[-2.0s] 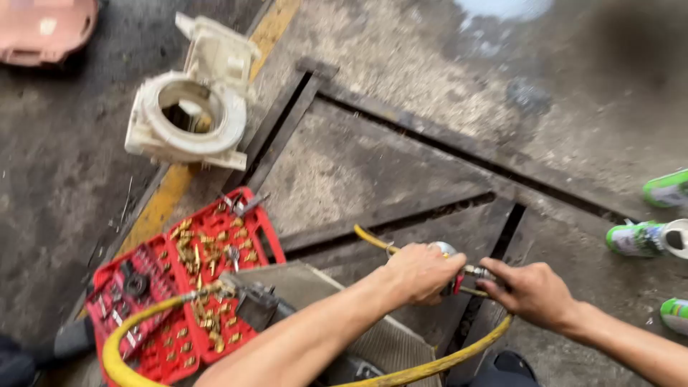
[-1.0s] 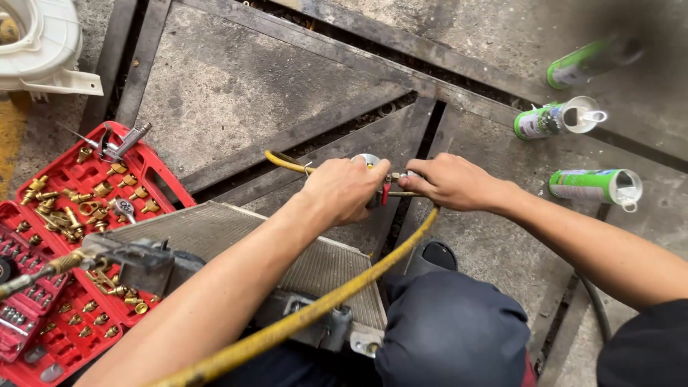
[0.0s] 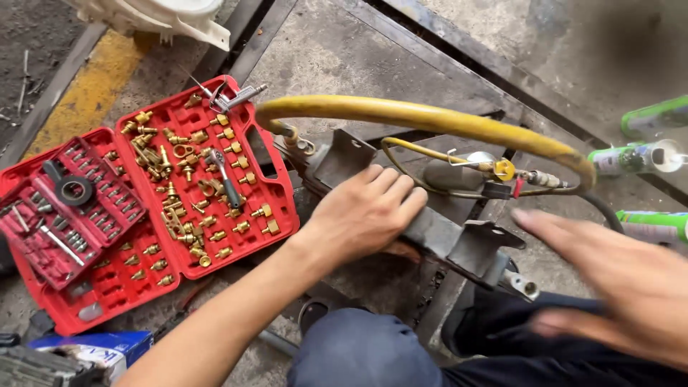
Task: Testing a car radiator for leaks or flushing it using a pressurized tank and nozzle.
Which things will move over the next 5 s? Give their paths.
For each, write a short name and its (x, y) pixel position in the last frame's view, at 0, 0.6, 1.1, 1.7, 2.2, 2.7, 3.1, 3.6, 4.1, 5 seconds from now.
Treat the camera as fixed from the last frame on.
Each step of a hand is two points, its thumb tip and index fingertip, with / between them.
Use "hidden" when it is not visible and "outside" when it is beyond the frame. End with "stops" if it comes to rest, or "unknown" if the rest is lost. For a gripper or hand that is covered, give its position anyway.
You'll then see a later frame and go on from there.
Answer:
finned car radiator (condenser): (409, 215) (396, 225) (418, 215) (386, 225) (396, 211) (414, 221) (412, 214) (413, 212) (388, 219) (411, 218)
metal flush canister with valve and yellow hose: (464, 172) (479, 174) (509, 198) (570, 220) (555, 216) (576, 167) (553, 213) (543, 232) (564, 237) (530, 228)
left hand: (413, 233)/(402, 199) (402, 224)/(425, 193) (414, 250)/(430, 188) (375, 228)/(375, 197) (387, 219)/(380, 181) (414, 226)/(395, 188) (427, 225)/(399, 184) (424, 224)/(393, 184) (376, 217)/(365, 189) (369, 176)/(303, 147)
right hand: (558, 326)/(530, 230) (497, 222)/(492, 170) (546, 227)/(522, 205) (576, 254)/(568, 220) (576, 220)/(569, 195) (574, 179)/(595, 144) (542, 257)/(562, 215) (558, 280)/(556, 252) (594, 286)/(592, 238) (561, 276)/(548, 224)

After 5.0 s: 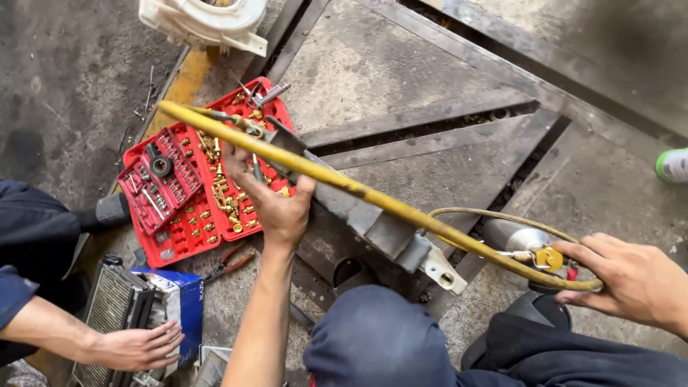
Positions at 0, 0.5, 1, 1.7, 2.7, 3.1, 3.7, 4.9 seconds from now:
finned car radiator (condenser): (349, 210) (356, 202) (373, 195) (388, 159) (341, 110) (344, 115) (348, 104) (375, 112)
metal flush canister with valve and yellow hose: (521, 242) (531, 247) (535, 234) (613, 261) (603, 236) (587, 223) (583, 218) (585, 224)
left hand: (312, 172)/(248, 147) (312, 179)/(236, 129) (306, 168)/(258, 119) (288, 95)/(285, 107) outside/(261, 31) outside/(289, 10) outside/(309, 13) (382, 5)/(355, 16)
right hand: (562, 301)/(552, 242) (575, 305)/(562, 238) (590, 299)/(581, 232) (655, 318)/(687, 271) (611, 265)/(634, 228) (592, 245)/(623, 212) (616, 253)/(648, 219) (612, 246)/(644, 228)

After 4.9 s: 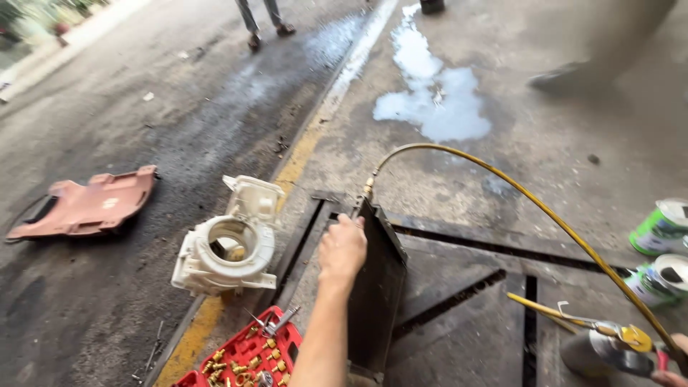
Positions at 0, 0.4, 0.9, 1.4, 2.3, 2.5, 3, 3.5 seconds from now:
finned car radiator (condenser): (374, 285) (369, 293) (369, 291) (371, 291) (367, 289) (363, 282) (370, 251) (364, 267)
metal flush canister with valve and yellow hose: (602, 353) (596, 356) (592, 357) (594, 356) (589, 347) (586, 350) (596, 321) (574, 312)
left hand: (361, 219)/(346, 228) (358, 219)/(343, 229) (360, 219)/(345, 226) (366, 222)/(347, 225) (365, 222)/(343, 220) (366, 223)/(341, 217) (366, 218)/(344, 220) (364, 206)/(343, 206)
right hand: (642, 370)/(650, 341) (642, 379)/(649, 349) (634, 378)/(641, 346) (635, 381)/(648, 345) (639, 378)/(646, 350) (638, 377)/(649, 343) (679, 338)/(678, 315) (652, 338)/(650, 298)

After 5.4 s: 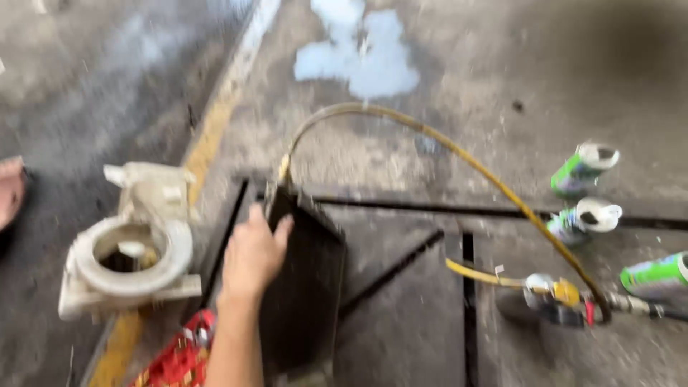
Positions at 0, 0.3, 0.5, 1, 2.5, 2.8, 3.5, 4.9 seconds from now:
finned car radiator (condenser): (299, 288) (273, 299) (283, 307) (296, 298) (308, 302) (307, 314) (302, 304) (299, 298)
metal flush canister with valve and yellow hose: (532, 299) (532, 299) (532, 299) (516, 319) (531, 322) (531, 322) (530, 308) (524, 307)
left hand: (289, 225)/(261, 222) (268, 232)/(237, 234) (276, 237)/(244, 235) (281, 233)/(258, 234) (289, 243)/(269, 247) (286, 241)/(264, 245) (283, 236)/(262, 240) (283, 234)/(261, 238)

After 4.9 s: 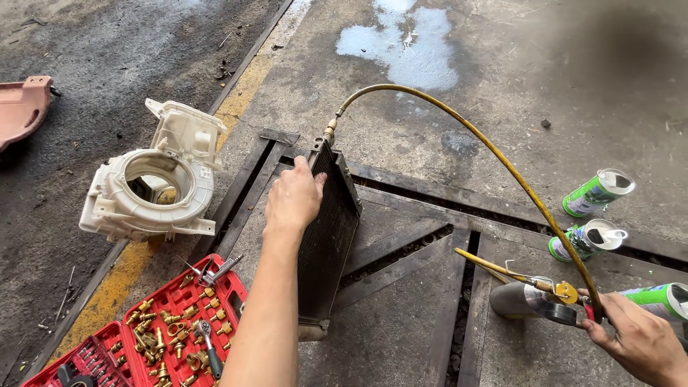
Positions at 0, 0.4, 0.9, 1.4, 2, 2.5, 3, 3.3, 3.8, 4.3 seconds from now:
right hand: (580, 321)/(585, 290) (592, 320)/(598, 285) (598, 322)/(602, 296) (606, 324)/(623, 311) (610, 317)/(603, 302) (608, 314)/(607, 305) (612, 315)/(612, 310) (614, 316)/(610, 311) (608, 316)/(602, 303) (608, 317)/(602, 304)

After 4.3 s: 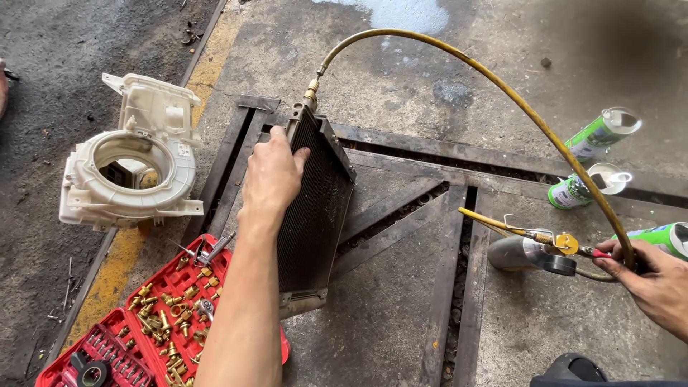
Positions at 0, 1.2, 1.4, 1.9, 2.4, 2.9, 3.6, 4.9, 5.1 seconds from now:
right hand: (608, 261)/(603, 248) (609, 270)/(609, 259) (609, 271)/(611, 262) (608, 272)/(610, 265) stops

